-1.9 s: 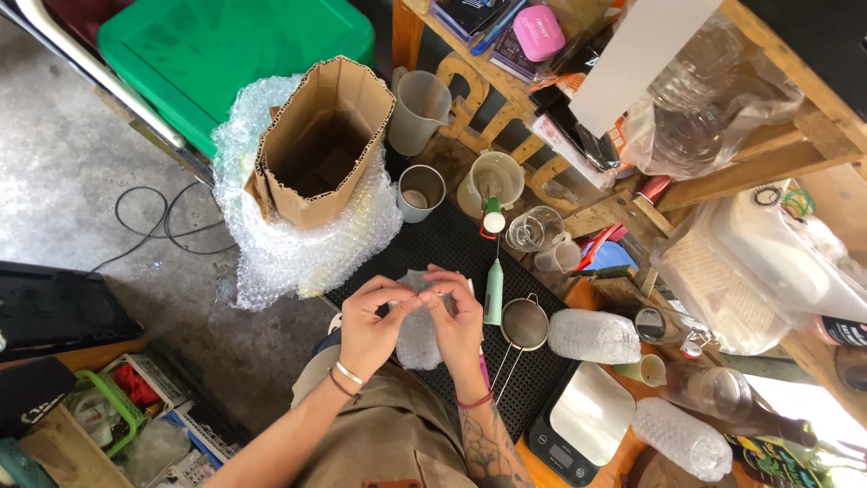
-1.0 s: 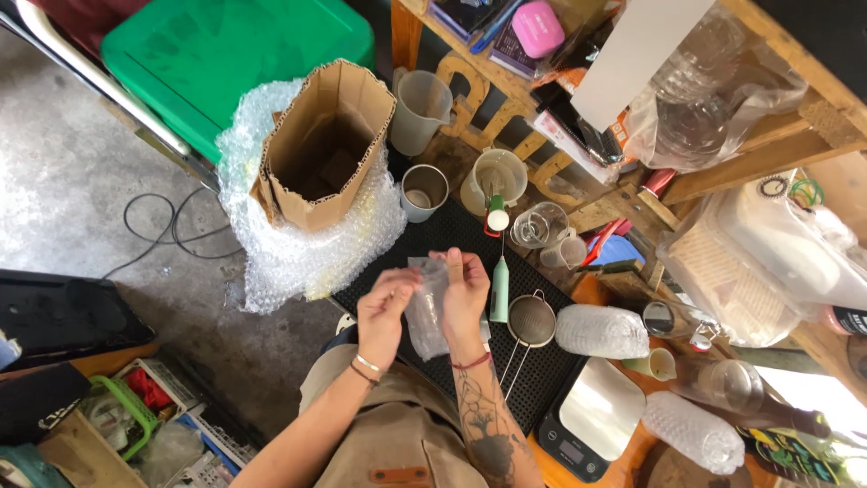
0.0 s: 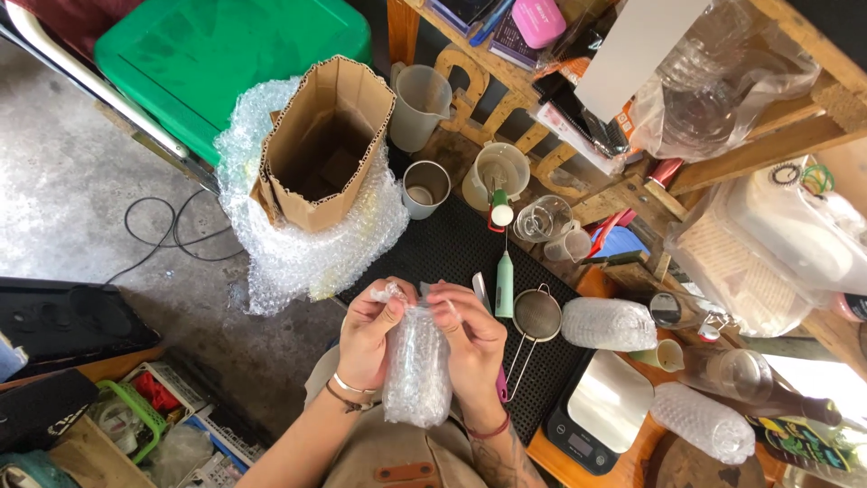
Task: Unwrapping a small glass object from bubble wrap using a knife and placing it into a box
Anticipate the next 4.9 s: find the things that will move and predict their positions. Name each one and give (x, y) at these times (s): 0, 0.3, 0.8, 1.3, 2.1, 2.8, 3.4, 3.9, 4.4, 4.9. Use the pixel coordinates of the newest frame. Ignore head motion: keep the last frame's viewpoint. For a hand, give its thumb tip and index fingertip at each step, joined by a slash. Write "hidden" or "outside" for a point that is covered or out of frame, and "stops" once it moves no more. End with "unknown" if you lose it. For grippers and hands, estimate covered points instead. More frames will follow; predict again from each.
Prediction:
clear drinking glass: (417, 369) (424, 372) (431, 376) (436, 321) (422, 303) (434, 310) (448, 304) (434, 306) stops
bubble wrap sleeve: (417, 359) (422, 364) (431, 366) (436, 313) (422, 296) (432, 304) (440, 299) (432, 295) (431, 303) (436, 302)
left hand: (399, 300)/(402, 312) (393, 298)/(402, 310) (413, 304)/(416, 318) (446, 311)/(432, 263) (408, 257)/(407, 276) (436, 276)/(443, 296) (431, 286)/(440, 274) (426, 271)/(421, 287) (432, 265)/(430, 280) (423, 273)/(418, 284)
right hand: (437, 311)/(428, 314) (465, 315)/(448, 309) (442, 330)/(456, 294) (438, 320)/(436, 318) (412, 318)/(401, 324) (440, 336)/(438, 339) (427, 326)/(469, 304) (460, 274)/(452, 287) (463, 282)/(458, 296) (469, 301)/(482, 281)

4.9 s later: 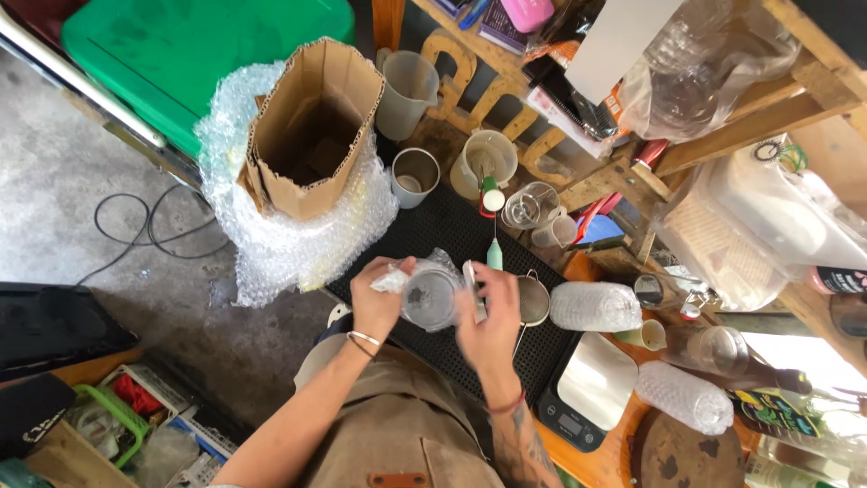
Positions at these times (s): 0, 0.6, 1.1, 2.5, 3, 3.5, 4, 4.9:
clear drinking glass: (431, 297) (437, 307) (439, 313) (462, 298) (441, 326) (443, 349) (443, 359) (442, 387)
bubble wrap sleeve: (427, 290) (433, 300) (428, 311) (447, 274) (449, 292) (454, 312) (454, 323) (456, 347)
left hand: (413, 261)/(408, 273) (406, 276)/(410, 272) (457, 262)/(440, 291) (419, 278)/(412, 283) (406, 273)/(411, 286) (425, 288)/(430, 301) (430, 288)/(433, 304) (442, 320)/(426, 324)
right hand: (461, 287)/(473, 267) (416, 325)/(428, 292) (426, 320)/(449, 282) (472, 327)/(494, 291) (493, 300)/(477, 304) (495, 304)/(478, 313) (497, 308)/(477, 310) (489, 347)/(491, 355)

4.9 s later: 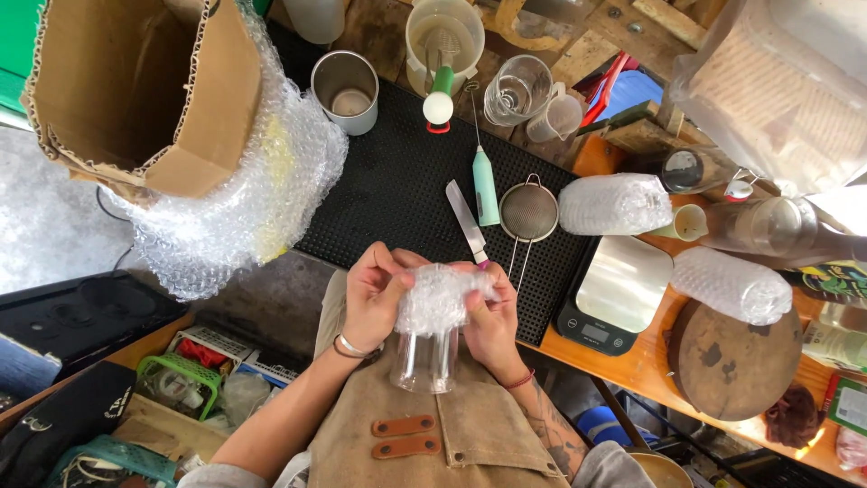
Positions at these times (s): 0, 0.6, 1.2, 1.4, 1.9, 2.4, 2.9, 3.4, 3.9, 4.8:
clear drinking glass: (427, 346) (416, 337) (434, 274) (443, 275) (449, 270) (450, 279) (461, 286) (498, 320) (545, 279) (425, 161)
bubble wrap sleeve: (438, 298) (413, 284) (401, 245) (417, 240) (422, 232) (426, 235) (428, 235) (426, 238) (394, 240) (350, 284)
left hand: (413, 274)/(398, 279) (419, 286)/(405, 260) (418, 233)/(393, 205) (417, 211)/(407, 216) (396, 184)/(395, 200) (397, 181)/(387, 199) (409, 187)/(392, 204) (403, 183)/(390, 196) (336, 204)/(348, 222) (314, 243)/(327, 255)
right hand: (475, 292)/(482, 297) (448, 307)/(448, 252) (413, 303)/(458, 254) (421, 300)/(467, 253) (436, 291)/(470, 251) (438, 304)/(469, 264) (448, 316)/(480, 275) (496, 355)/(521, 307) (547, 321)/(579, 264) (401, 189)/(442, 130)

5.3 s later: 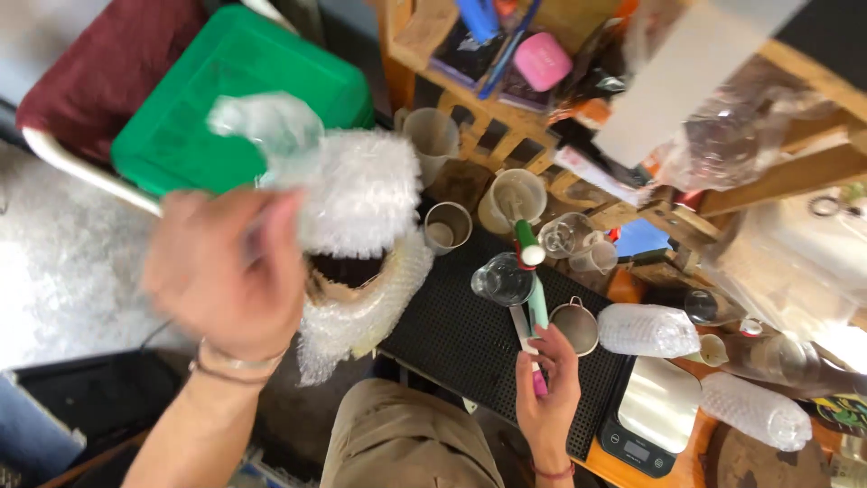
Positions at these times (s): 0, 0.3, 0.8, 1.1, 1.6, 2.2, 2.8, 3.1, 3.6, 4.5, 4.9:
bubble wrap sleeve: (345, 187) (396, 213) (331, 213) (337, 224) (349, 248) stops
bubble-wrapped glass: (648, 331) (648, 331) (648, 331) (648, 331) (669, 340) (566, 419) (484, 366) (480, 368) (498, 390) (496, 393) (485, 389)
knife with pink handle: (528, 347) (528, 347) (528, 347) (528, 347) (528, 347) (528, 347) (531, 356) (603, 400) (634, 452) (552, 426) (580, 426)
left hand: (289, 198)/(275, 198) (376, 198)/(361, 193) (305, 219)/(305, 214) (335, 217)/(323, 220) (525, 421)/(538, 400) outside/(655, 411) (511, 404)/(494, 332) (500, 402)/(489, 333) (508, 430)/(521, 360) (503, 430)/(518, 362) (493, 428)/(502, 361)
right hand: (526, 355)/(548, 329) (573, 373)/(584, 356) (653, 408)/(656, 394) (704, 396)/(713, 381) (675, 352)/(723, 338) (591, 393)/(546, 382) (527, 398)/(543, 382) (624, 414)/(627, 407) outside (548, 424)/(541, 444) (654, 441)/(621, 466)

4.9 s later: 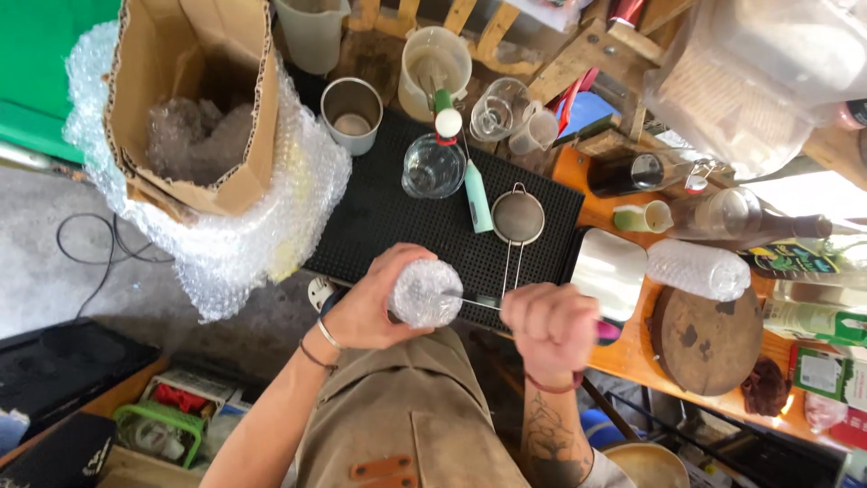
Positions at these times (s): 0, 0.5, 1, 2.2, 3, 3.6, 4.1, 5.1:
bubble-wrapped glass: (425, 293) (399, 297) (399, 281) (406, 284) (402, 275) (407, 287) stops
knife with pink handle: (522, 312) (573, 294) (552, 250) stops
left hand: (433, 331)/(434, 259) (435, 329)/(391, 269) (399, 303)/(379, 255) (380, 275)/(385, 264) (369, 264)/(366, 272) (375, 287)/(385, 246) (396, 285)/(406, 267) (398, 263)/(392, 263)
right hand: (595, 312)/(565, 343) (666, 317)/(614, 296) (539, 284)/(556, 281) (425, 281)/(433, 246) (385, 312)/(392, 308) (417, 319)/(431, 319) (426, 295)/(432, 290) (418, 278)/(426, 257)

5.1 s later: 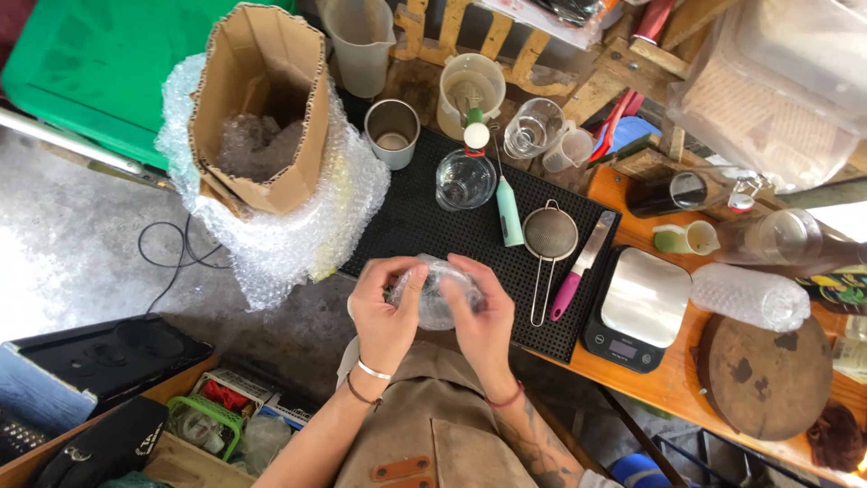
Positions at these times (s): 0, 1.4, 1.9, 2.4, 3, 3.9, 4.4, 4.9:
left hand: (423, 266)/(418, 266) (398, 260)/(401, 286) (397, 258)/(402, 279) (403, 271)/(413, 296) (388, 260)/(396, 284) (387, 237)/(385, 287) (392, 245)/(393, 289) (387, 236)/(385, 280)
right hand: (442, 282)/(451, 262) (451, 314)/(463, 307) (458, 312)/(466, 315) (444, 298)/(490, 261) (469, 256)/(460, 262) (447, 243)/(449, 265) (449, 243)/(456, 272) (454, 231)/(463, 263)

